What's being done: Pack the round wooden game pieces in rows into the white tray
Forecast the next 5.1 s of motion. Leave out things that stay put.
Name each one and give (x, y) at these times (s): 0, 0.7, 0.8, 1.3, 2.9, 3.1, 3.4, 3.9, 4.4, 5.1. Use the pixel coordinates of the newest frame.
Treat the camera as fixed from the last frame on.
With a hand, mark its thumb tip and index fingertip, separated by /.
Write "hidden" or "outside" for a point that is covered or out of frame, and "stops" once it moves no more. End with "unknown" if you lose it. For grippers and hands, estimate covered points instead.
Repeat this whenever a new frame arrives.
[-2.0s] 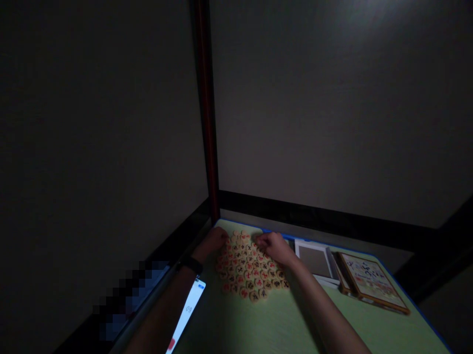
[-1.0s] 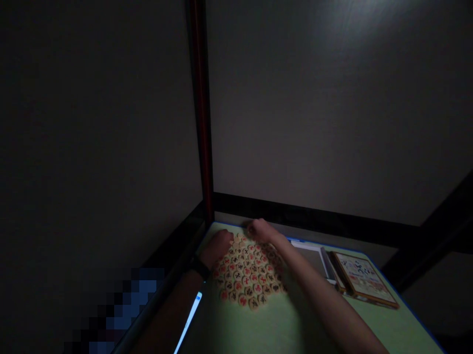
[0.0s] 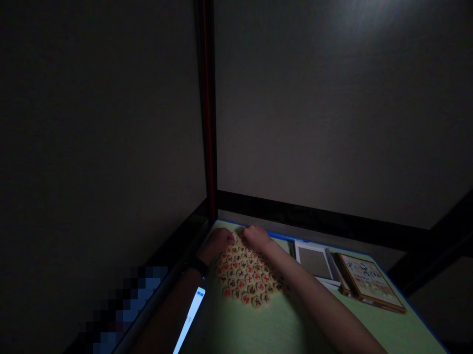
left hand: (231, 242)/(232, 245) (238, 245)/(241, 246) (238, 245)/(241, 245) (236, 244)/(240, 246) (233, 237)/(237, 238) (235, 236)/(236, 239) (233, 234)/(235, 236) (230, 235)/(230, 244) (230, 235)/(230, 244) (250, 245)/(253, 239)
right hand: (246, 239)/(243, 241) (252, 238)/(244, 233) (254, 239)/(245, 235) (254, 243)/(244, 246) (245, 237)/(237, 236) (247, 238)/(238, 240) (247, 234)/(241, 238) (246, 232)/(238, 232) (248, 231)/(245, 234) (258, 245)/(253, 239)

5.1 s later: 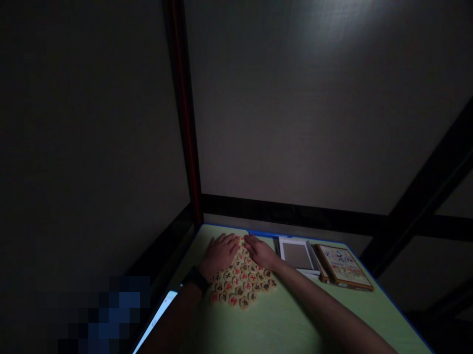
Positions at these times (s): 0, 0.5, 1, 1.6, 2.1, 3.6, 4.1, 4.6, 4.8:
white square tray: (297, 256) (297, 256) (294, 254) (326, 299) hidden outside stops
left hand: (236, 246)/(240, 240) (272, 285)/(271, 262) (280, 296)/(280, 279) (279, 281)/(275, 263) (283, 289)/(284, 273) (266, 283)/(267, 291) (246, 302)/(237, 295) (246, 300)/(240, 293) (246, 299)/(241, 294)
right hand: (244, 245)/(240, 240) (267, 245)/(259, 240) (298, 270)/(291, 269) (343, 338)/(329, 331) unknown

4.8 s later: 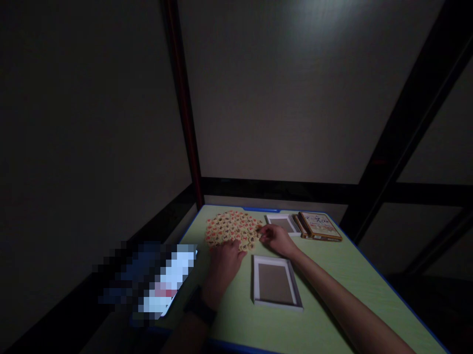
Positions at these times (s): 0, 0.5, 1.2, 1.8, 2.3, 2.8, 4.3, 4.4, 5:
round wooden game piece: hidden hidden hidden hidden hidden hidden (269, 254) (269, 256) (260, 262)
left hand: (242, 252)/(238, 250) (253, 267)/(253, 272) (255, 271)/(255, 271) (256, 270)/(255, 271) (257, 271)/(256, 272) (257, 271)/(256, 272) (259, 265)/(256, 259) (258, 267)/(257, 260) (263, 269)/(256, 270)
right hand: (264, 240)/(260, 235) (261, 219)/(257, 220) (243, 220)/(242, 216) (238, 216)/(237, 214) (228, 212)/(225, 214) unknown

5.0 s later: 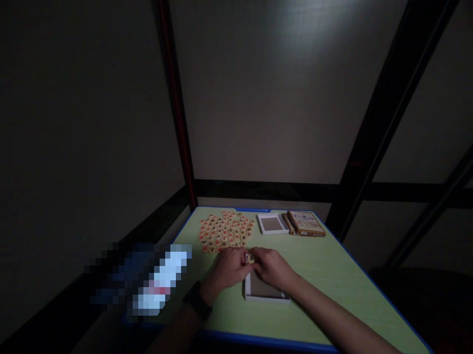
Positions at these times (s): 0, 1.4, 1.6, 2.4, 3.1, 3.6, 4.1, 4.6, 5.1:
round wooden game piece: hidden hidden hidden (250, 218) (251, 212) (255, 262) stops
left hand: (253, 265)/(247, 266) (248, 263)/(248, 260) (248, 264)/(247, 259) (250, 264)/(247, 261) (249, 267)/(248, 259) (248, 268)/(248, 259) (248, 268)/(248, 259) (248, 267)/(248, 260) (212, 237)/(216, 238)
right hand: (255, 265)/(249, 261) (264, 248)/(259, 244) (266, 244)/(261, 240) (254, 224)/(250, 223) (256, 218)/(249, 217) (262, 265)/(254, 265) (265, 265)/(255, 264) (265, 265)/(256, 265) (264, 262)/(258, 260)

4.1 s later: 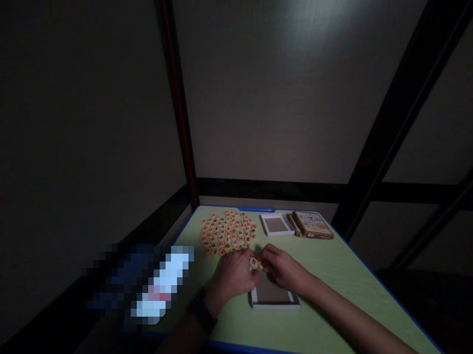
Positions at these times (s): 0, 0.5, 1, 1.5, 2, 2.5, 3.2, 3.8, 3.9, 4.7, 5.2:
round wooden game piece: hidden hidden hidden hidden hidden (230, 232) (266, 253) (261, 262) stops
left hand: (252, 271)/(252, 262) (253, 271)/(252, 262) (215, 238)/(219, 239) (202, 241)/(207, 244) (203, 241)/(206, 245) (228, 242)/(227, 241) (258, 267)/(257, 255) (253, 268)/(254, 262) (253, 268)/(254, 261) (253, 266)/(254, 262) (252, 266)/(252, 256)
right hand: (270, 268)/(260, 267) (271, 268)/(261, 269) (270, 266)/(264, 264) (267, 253)/(267, 260) (266, 254)/(268, 261) (263, 249)/(263, 253) (266, 260)/(259, 253) (262, 270)/(259, 262) (263, 269)/(258, 262) stops

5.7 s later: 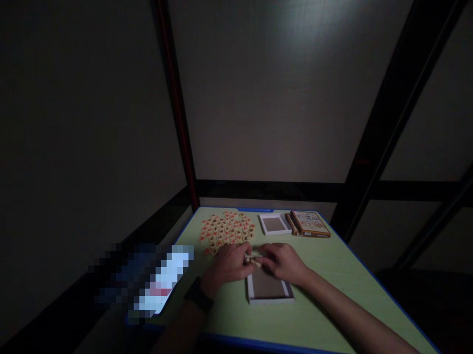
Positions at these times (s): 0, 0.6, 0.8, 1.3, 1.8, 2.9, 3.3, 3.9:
round wooden game piece: hidden hidden hidden hidden (240, 218) (250, 240) (257, 246) (259, 250)
left hand: (250, 265)/(250, 258) (252, 269)/(250, 261) (252, 270)/(251, 260) (254, 266)/(251, 257) (253, 269)/(251, 258) (248, 234)/(251, 240) (255, 243)/(256, 243) (256, 248)/(254, 246)
right hand: (259, 259)/(258, 255) (249, 218)/(247, 219) (240, 214)/(240, 213) (240, 216)/(238, 217) (241, 223)/(238, 221) (252, 243)/(246, 238) (257, 251)/(253, 245) (258, 256)/(254, 249)

